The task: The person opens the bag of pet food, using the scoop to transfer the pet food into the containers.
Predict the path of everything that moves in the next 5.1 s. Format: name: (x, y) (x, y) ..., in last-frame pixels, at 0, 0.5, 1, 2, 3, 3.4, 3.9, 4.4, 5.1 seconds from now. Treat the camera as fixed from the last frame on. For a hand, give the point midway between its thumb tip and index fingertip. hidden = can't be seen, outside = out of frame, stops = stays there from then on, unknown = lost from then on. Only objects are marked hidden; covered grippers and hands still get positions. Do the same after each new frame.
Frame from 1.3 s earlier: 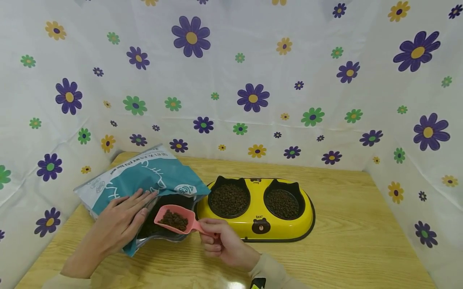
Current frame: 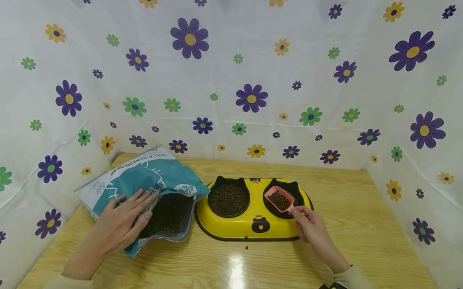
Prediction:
pink plastic scoop: (284, 202) (297, 201) (296, 201) (303, 197) (204, 230) (187, 220) (181, 206) (178, 216) (179, 223)
right hand: (280, 206) (291, 206) (287, 209) (293, 203) (208, 232) (193, 226) (188, 214) (184, 226) (181, 222)

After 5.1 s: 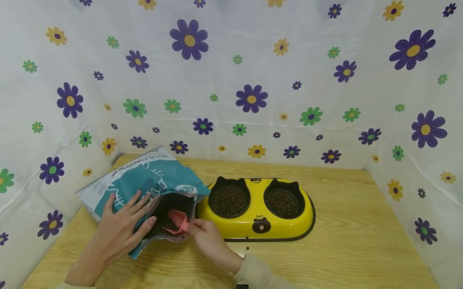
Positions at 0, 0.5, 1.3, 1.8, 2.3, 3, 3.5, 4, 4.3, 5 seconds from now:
pink plastic scoop: (180, 224) (179, 219) (227, 204) (271, 200) (295, 200) (301, 200) (298, 199) (304, 193) (301, 198) (239, 225)
right hand: (182, 223) (189, 220) (232, 207) (273, 205) (293, 207) (296, 204) (291, 209) (299, 201) (293, 205) (243, 228)

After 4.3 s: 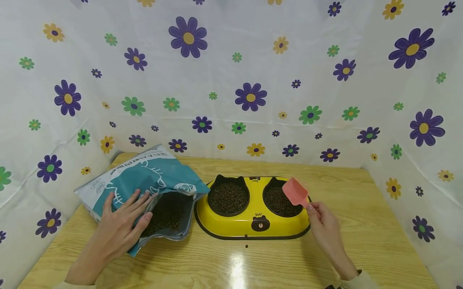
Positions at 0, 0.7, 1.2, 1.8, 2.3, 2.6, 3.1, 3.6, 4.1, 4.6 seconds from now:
pink plastic scoop: (300, 196) (238, 223) (204, 228) (189, 230) (178, 221) (182, 210) (181, 203) (179, 207) (177, 216) (174, 222)
right hand: (292, 203) (242, 226) (210, 229) (193, 234) (185, 231) (185, 219) (180, 210) (179, 215) (178, 220) (175, 225)

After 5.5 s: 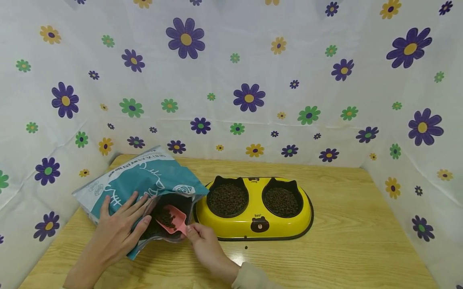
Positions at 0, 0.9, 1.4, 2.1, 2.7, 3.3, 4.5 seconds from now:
pink plastic scoop: (176, 222) (207, 217) (254, 197) (297, 197) (299, 199) (303, 194) (331, 205)
right hand: (181, 225) (213, 224) (256, 208) (295, 205) (292, 205) (295, 202) (319, 211)

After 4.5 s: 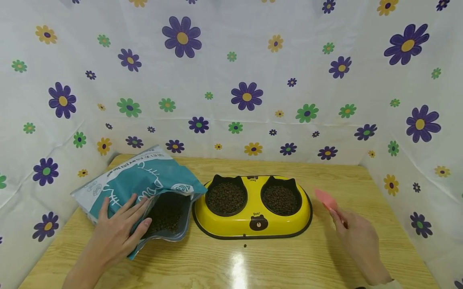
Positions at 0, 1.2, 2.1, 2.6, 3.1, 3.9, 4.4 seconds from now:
pink plastic scoop: (329, 203) hidden (331, 222) stops
teal and white pet food bag: (141, 196) (139, 196) (138, 198) (137, 197) (128, 196) (123, 196) (122, 196)
left hand: (149, 205) (140, 237) (137, 242) (126, 235) unknown

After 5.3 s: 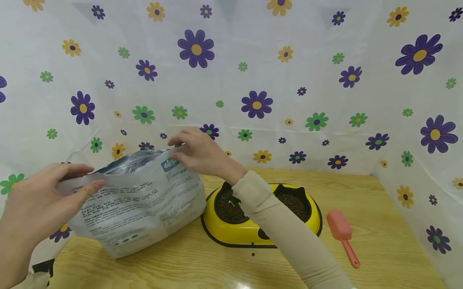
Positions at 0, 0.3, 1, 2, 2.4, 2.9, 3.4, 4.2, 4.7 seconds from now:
left hand: (100, 175) (129, 165) (122, 170) (137, 168) (134, 167) (130, 174) (128, 174) (133, 170) (135, 169)
right hand: (167, 152) (157, 155) (159, 155) (147, 162) (146, 163) (155, 161) (158, 161) (159, 160) (154, 161)

